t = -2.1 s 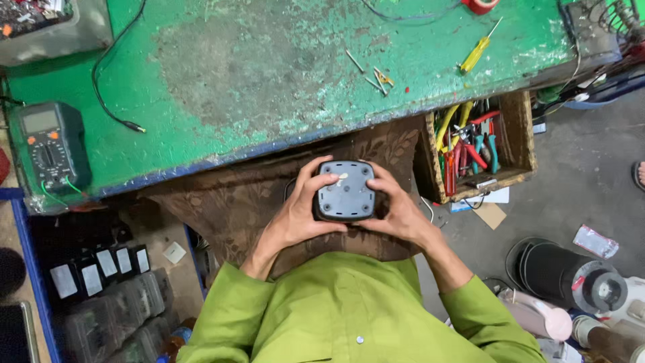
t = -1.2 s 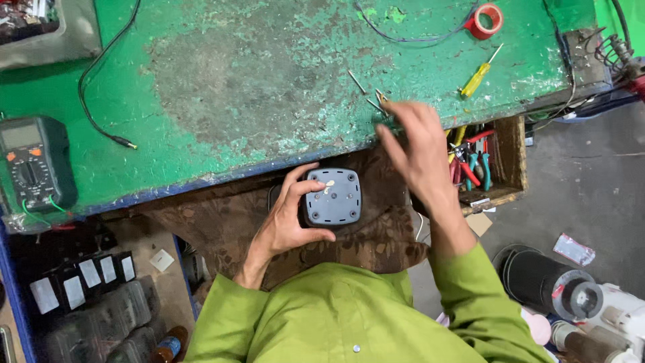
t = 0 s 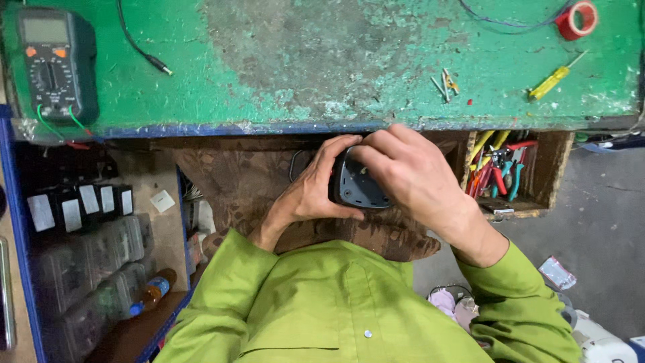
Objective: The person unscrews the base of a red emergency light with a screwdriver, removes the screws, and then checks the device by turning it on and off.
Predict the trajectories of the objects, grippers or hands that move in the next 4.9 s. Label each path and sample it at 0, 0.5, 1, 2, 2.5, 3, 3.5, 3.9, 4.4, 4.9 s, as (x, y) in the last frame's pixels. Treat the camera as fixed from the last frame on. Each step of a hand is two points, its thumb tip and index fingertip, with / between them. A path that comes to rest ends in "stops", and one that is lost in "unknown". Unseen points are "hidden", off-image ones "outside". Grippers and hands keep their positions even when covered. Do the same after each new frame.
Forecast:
red device with dark gray base: (361, 179) (363, 179) (361, 178) (374, 175) (373, 179) (365, 178) (376, 181) (379, 173) (374, 171) (371, 172)
large red-handled screwdriver: hidden hidden hidden hidden hidden hidden hidden hidden (543, 187) (529, 161)
left hand: (361, 224)/(356, 140) (359, 220)/(354, 140) (363, 220)/(356, 140) (366, 222)/(360, 136) (364, 221)/(361, 141) (359, 216)/(355, 138) (377, 197)/(381, 148) (373, 177)/(372, 147) (361, 158)/(365, 149) (357, 153)/(363, 150)
right hand: (361, 156)/(357, 155) (366, 155)/(367, 154) (366, 152)/(373, 152) (465, 123)/(478, 110) (341, 29)/(354, 44) (371, 133)/(368, 98) (379, 202)/(386, 166) (469, 184)/(484, 184) (534, 191)/(553, 185) (580, 180)/outside

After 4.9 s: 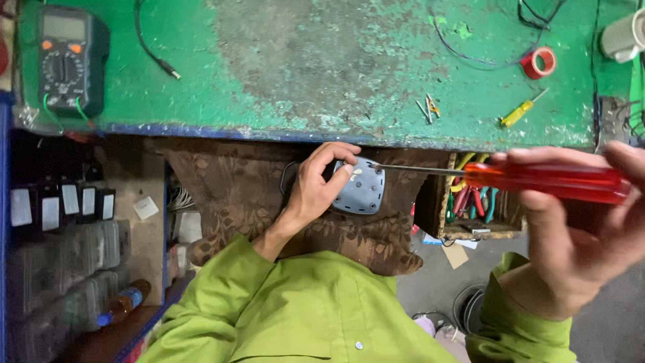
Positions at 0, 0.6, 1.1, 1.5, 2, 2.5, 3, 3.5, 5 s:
large red-handled screwdriver: (494, 175) (441, 153) (416, 157) (402, 151) (411, 152) (403, 145) (408, 150) (415, 133) (425, 128)
right hand: (535, 193)/(603, 150) (464, 156)/(519, 122) (447, 177)/(456, 132) (448, 163)/(420, 130) (409, 189)/(406, 129) (385, 165)/(443, 136) (407, 174)/(395, 128) (394, 156)/(410, 110) (390, 134)/(450, 104)

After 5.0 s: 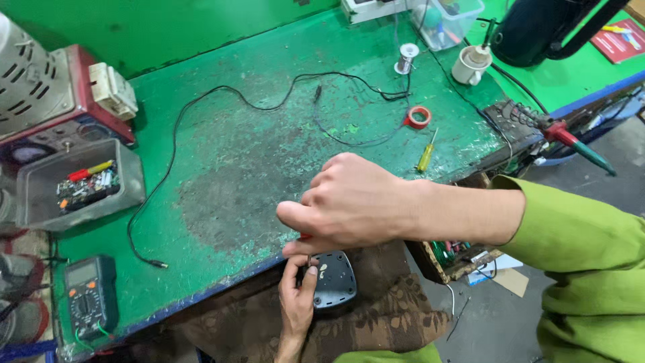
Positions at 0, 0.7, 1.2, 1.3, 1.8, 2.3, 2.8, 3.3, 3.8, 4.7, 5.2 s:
large red-handled screwdriver: (305, 238) (308, 259) (304, 271) (301, 264) (302, 256) (302, 258) (306, 253) (308, 245) (300, 245) (406, 174) hidden
right hand: (284, 254)/(312, 215) (306, 262)/(308, 245) (307, 261)/(305, 258) (293, 276)/(311, 240) (290, 274)/(309, 234) (293, 275)/(303, 235) (298, 272)/(306, 234) (299, 270)/(302, 231) (299, 264)/(295, 235) (386, 184)/(381, 157) (362, 208)/(370, 197)

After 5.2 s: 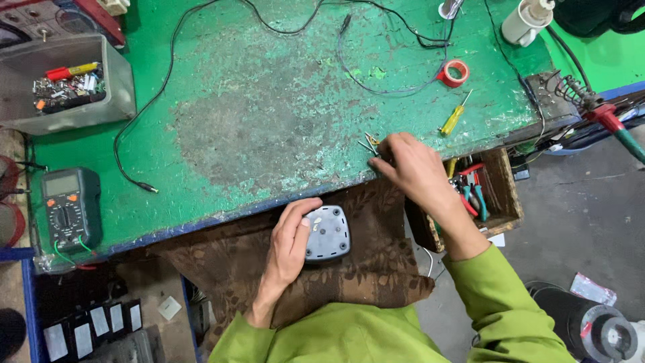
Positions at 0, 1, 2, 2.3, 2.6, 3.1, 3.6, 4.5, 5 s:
red device with dark gray base: (324, 233) (330, 229) (331, 229) (330, 230) (329, 229) (328, 234) (326, 234) (304, 226) (307, 221)
large red-handled screwdriver: hidden hidden hidden hidden hidden hidden (421, 238) (470, 233) (459, 237)
long silver screw: (365, 146) (347, 236) (350, 235) hidden hidden hidden hidden hidden hidden
left hand: (303, 218)/(320, 202) (345, 259)/(326, 198) (348, 262)/(329, 200) (348, 260)/(330, 198) (346, 260)/(328, 197) (354, 264)/(354, 212) (338, 268)/(342, 218) (267, 258)/(251, 187) (252, 251)/(243, 182)
right hand: (375, 163)/(385, 152) (361, 233)/(353, 230) (350, 251)/(354, 235) (354, 245)/(357, 239) (349, 245)/(357, 238) (348, 251)/(354, 244) (478, 227)/(453, 209) (541, 200)/(514, 201) (503, 194)/(484, 197)

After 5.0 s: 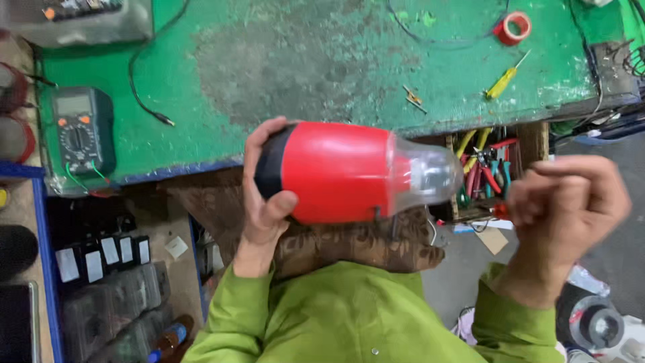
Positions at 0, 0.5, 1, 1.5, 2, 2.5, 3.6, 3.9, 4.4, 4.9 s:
red device with dark gray base: (348, 172) (350, 204) (359, 202) (360, 196) (358, 193) (367, 191) (372, 188) (376, 182) (358, 189) (356, 186)
large red-handled screwdriver: (502, 211) (479, 206) (508, 198) (504, 195) (470, 206) (478, 210) (426, 190) (442, 172) (435, 187) (424, 181)
left hand: (291, 195)/(281, 123) (360, 240)/(374, 180) (368, 234)/(381, 178) (369, 227)/(381, 167) (371, 225)/(382, 156) (378, 222)/(385, 154) (383, 219)/(393, 158) (387, 216)/(402, 176) (374, 218)/(382, 194) (375, 221)/(381, 190)
right hand: (564, 169)/(541, 171) (510, 186)/(492, 169) (490, 188)/(474, 172) (485, 182)/(467, 171) (554, 192)/(519, 184) (641, 246)/(577, 237) (444, 208)/(413, 179) (442, 202)/(438, 163) (448, 207)/(468, 180) (421, 204)/(439, 174)

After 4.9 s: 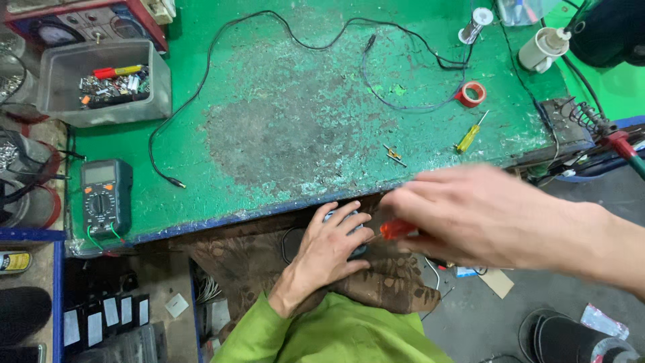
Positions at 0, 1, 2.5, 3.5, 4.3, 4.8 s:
red device with dark gray base: (346, 234) (347, 235) (339, 246) (340, 237) stops
large red-handled screwdriver: (396, 229) (396, 230) (398, 220) (392, 228) (385, 239) (388, 239)
left hand: (366, 267)/(369, 237) (363, 259)/(369, 231) (364, 247)/(353, 241) (366, 263)/(361, 222) (367, 258)/(355, 211) (366, 261)/(355, 214)
right hand: (396, 249)/(409, 222) (401, 247)/(390, 221) (380, 223)/(427, 196) (377, 230)/(424, 203) (387, 257)/(394, 218) (395, 256)/(391, 219)

